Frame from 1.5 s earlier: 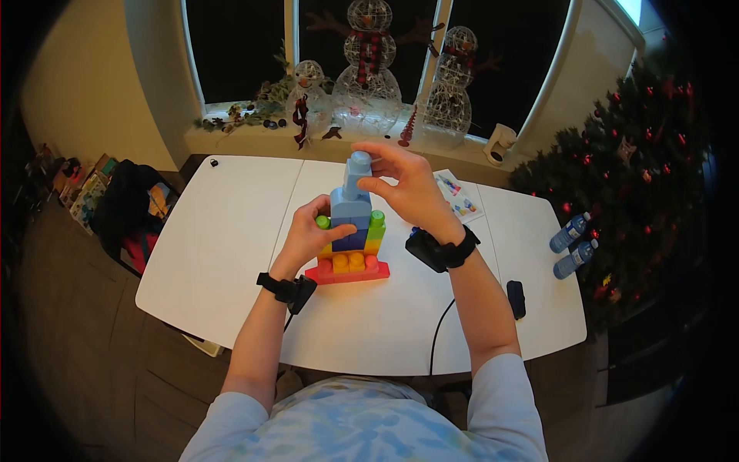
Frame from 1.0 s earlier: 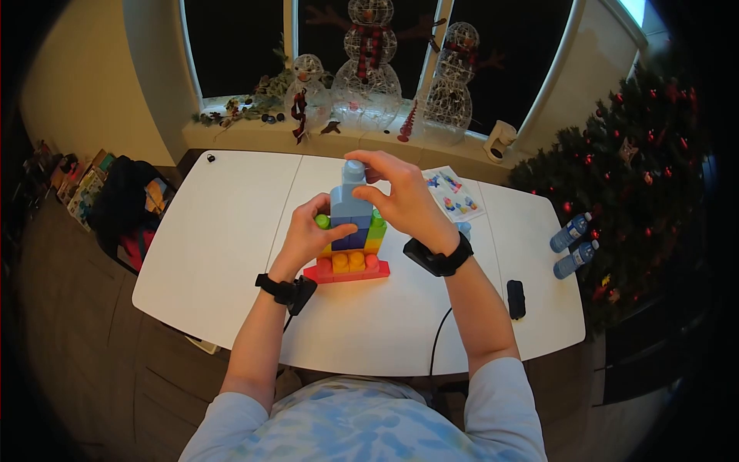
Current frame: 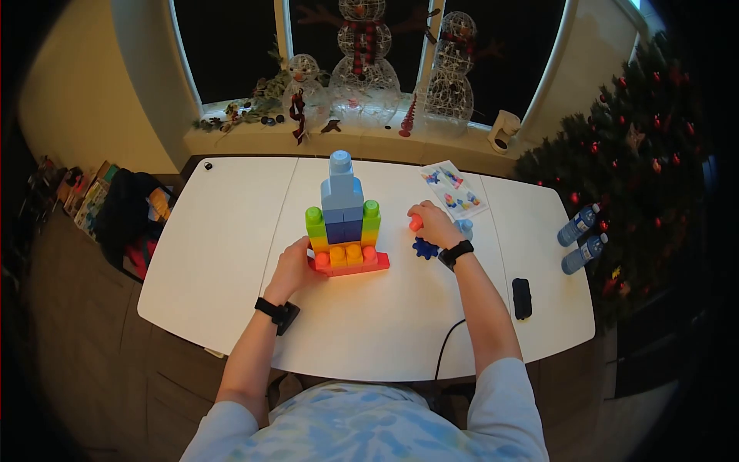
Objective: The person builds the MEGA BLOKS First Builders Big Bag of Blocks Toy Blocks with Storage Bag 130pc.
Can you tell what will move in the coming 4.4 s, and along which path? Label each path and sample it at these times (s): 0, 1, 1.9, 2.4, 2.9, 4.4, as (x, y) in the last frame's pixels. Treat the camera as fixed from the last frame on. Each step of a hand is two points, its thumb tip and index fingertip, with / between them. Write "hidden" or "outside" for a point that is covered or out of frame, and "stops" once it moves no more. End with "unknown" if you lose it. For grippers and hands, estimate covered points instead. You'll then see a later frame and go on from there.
multicolored block tower with red base: (344, 229) (352, 205) stops
dark blue gear piece: (425, 247) (425, 247) (433, 267) (443, 220) (449, 221) (393, 264)
light blue block with gear peg: (464, 228) (464, 228) (462, 222) (447, 227) (449, 227) (379, 254)
coral red block with gear peg: (416, 222) (463, 255) (470, 255) stops
left hand: (327, 274)/(320, 244) (394, 291)/(387, 266) (419, 285)/(426, 261) (426, 244)/(421, 220) (417, 238)/(425, 226) (389, 282)/(373, 258)
right hand: (420, 230)/(411, 214) (463, 253)/(463, 249) (458, 229)/(464, 209) (437, 243)/(453, 210) (438, 242)/(455, 214) (384, 249)/(384, 248)

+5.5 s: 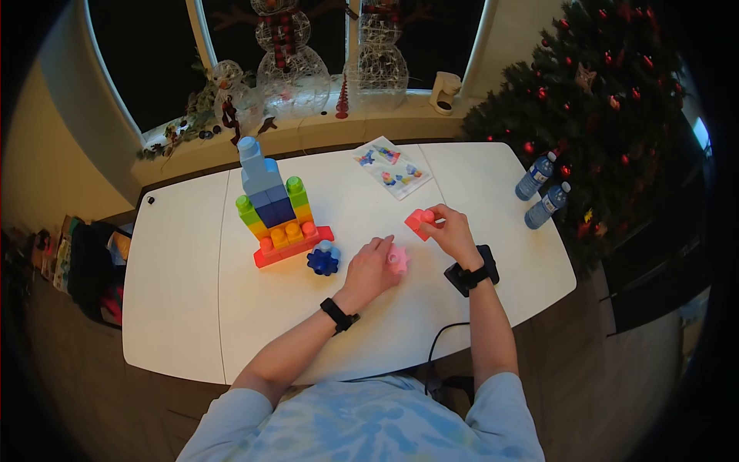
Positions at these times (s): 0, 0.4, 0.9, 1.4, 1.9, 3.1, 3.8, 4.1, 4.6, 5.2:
dark blue gear piece: (322, 262) (322, 262) (322, 262) (322, 262) (322, 262) (267, 244) (276, 238) (276, 239) stops
light blue block with gear peg: (328, 249) hidden hidden hidden hidden (265, 237) (274, 231) stops
pink gear piece: (396, 260) (381, 231) (372, 234) (366, 238) (366, 246) (368, 255) (366, 256) (364, 256) (331, 241) (299, 231)
coral red block with gear peg: (420, 222) (400, 215) (393, 219) (382, 228) (377, 235) (368, 241) (365, 243) (363, 243) (332, 226) (293, 220)
left hand: (397, 273)/(392, 236) (393, 250)/(374, 206) (385, 254)/(363, 209) (380, 253)/(359, 215) (353, 268)/(335, 227) (271, 261)/(252, 222) (276, 257)/(264, 221) stops
right hand: (421, 222)/(427, 213) (396, 224)/(410, 209) (389, 233)/(405, 210) (381, 242)/(393, 220) (367, 246)/(379, 226) (376, 248)/(366, 229) (370, 245)/(364, 227) (362, 253)/(359, 231) (330, 235)/(335, 214) (295, 229)/(298, 206)

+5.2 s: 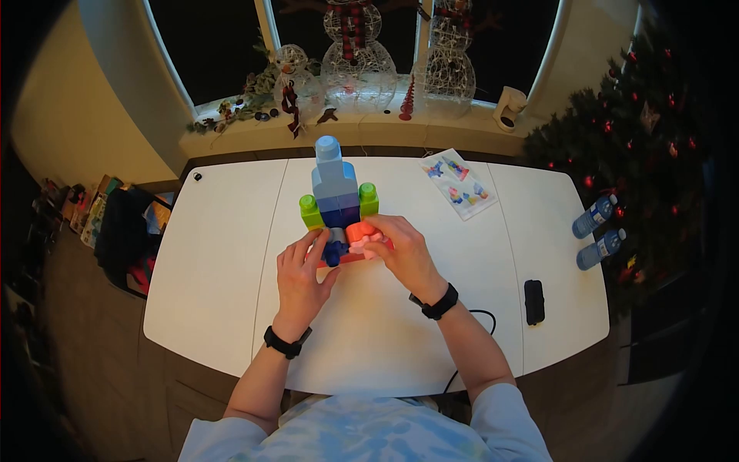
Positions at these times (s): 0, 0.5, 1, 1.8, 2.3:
left hand: (334, 269)/(327, 229) (337, 266)/(327, 229) (338, 264)/(327, 229) (297, 307)/(279, 282) (309, 347)/(295, 323)
right hand: (362, 242)/(369, 218) (362, 242)/(370, 222) (365, 241)/(362, 222) (456, 290)/(463, 286) (460, 337)/(472, 320)

